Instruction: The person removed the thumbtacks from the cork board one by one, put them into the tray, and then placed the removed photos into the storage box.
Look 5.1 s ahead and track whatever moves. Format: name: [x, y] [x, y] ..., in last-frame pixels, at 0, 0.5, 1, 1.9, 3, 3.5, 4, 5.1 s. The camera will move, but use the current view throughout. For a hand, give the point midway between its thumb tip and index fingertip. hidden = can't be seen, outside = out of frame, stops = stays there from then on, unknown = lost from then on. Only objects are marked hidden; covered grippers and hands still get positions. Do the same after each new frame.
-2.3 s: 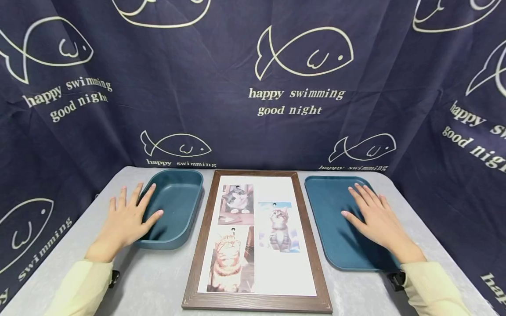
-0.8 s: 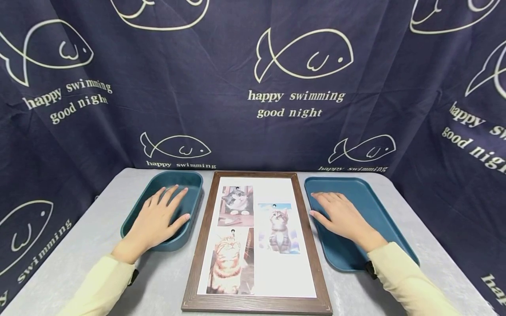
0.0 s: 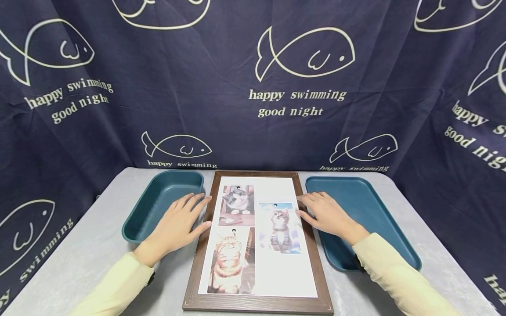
left hand: [214, 211] [229, 219] [244, 225] [263, 227] [270, 233] stops
right hand: [302, 207] [295, 209] [288, 210] [279, 208] stops

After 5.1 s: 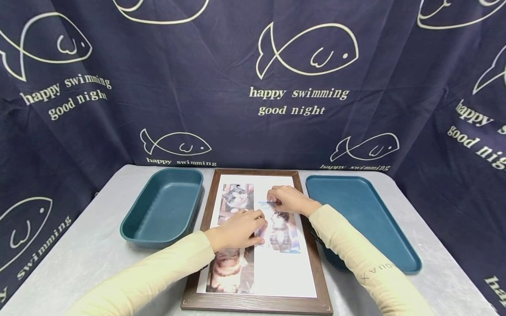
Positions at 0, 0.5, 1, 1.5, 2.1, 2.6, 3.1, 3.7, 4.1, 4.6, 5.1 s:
small dark thumbtack: [274, 203] [274, 203] [274, 202] [274, 201] [276, 198] [283, 196] [296, 192] [314, 192] [319, 194] [321, 196] [321, 198]
right hand: [278, 205] [277, 205] [277, 205] [278, 203] [280, 202] [288, 197] [301, 194] [319, 193] [324, 195] [328, 198] [328, 198]

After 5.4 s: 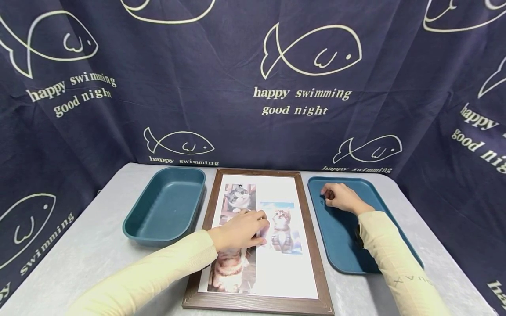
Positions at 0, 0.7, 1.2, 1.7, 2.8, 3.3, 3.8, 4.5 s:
left hand: [272, 236] [272, 235] [272, 236] [272, 236] [270, 236] [268, 229] [256, 212] [226, 198]
right hand: [330, 199] [319, 195] [306, 198] [298, 201] [293, 207] stops

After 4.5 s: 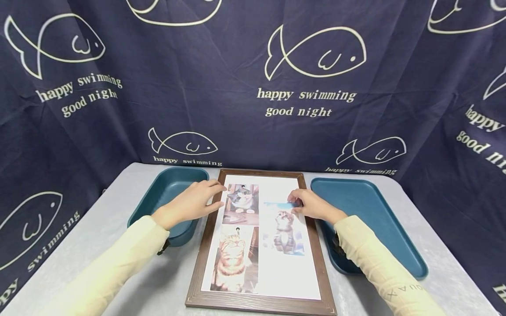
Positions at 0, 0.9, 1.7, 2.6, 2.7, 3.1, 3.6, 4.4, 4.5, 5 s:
kitten photo with blue sky background: [283, 229] [283, 229] [284, 228] [284, 226] [284, 225] [284, 222] [285, 217] [281, 214] [279, 213] [269, 211]
left hand: [229, 198] [189, 187] [159, 185] [151, 194] stops
right hand: [295, 207] [294, 207] [294, 208] [295, 205] [296, 204] [298, 200] [298, 194] [296, 188] [294, 187] [282, 186]

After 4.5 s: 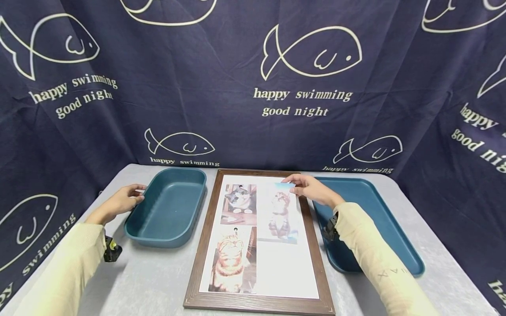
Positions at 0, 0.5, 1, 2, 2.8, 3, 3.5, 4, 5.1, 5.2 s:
kitten photo with blue sky background: [277, 212] [266, 211] [250, 210] [211, 208] [189, 201] [184, 203] [178, 203] [179, 207] [175, 216] [175, 216]
right hand: [291, 187] [279, 185] [264, 184] [227, 182] [209, 178] [204, 178] [198, 178] [197, 181] stops

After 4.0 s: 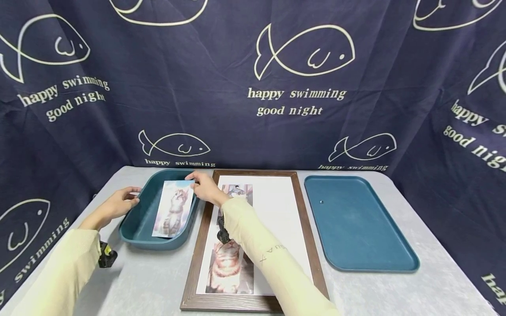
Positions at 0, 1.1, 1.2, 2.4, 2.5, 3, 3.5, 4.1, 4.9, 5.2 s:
left hand: [143, 197] [143, 197] [143, 197] [145, 191] [146, 190] [161, 183] [181, 184] [206, 193] [225, 204] [229, 207]
right hand: [192, 182] [193, 184] [193, 184] [214, 182] [217, 183] [231, 182] [241, 184] [248, 186] [244, 187] [243, 186]

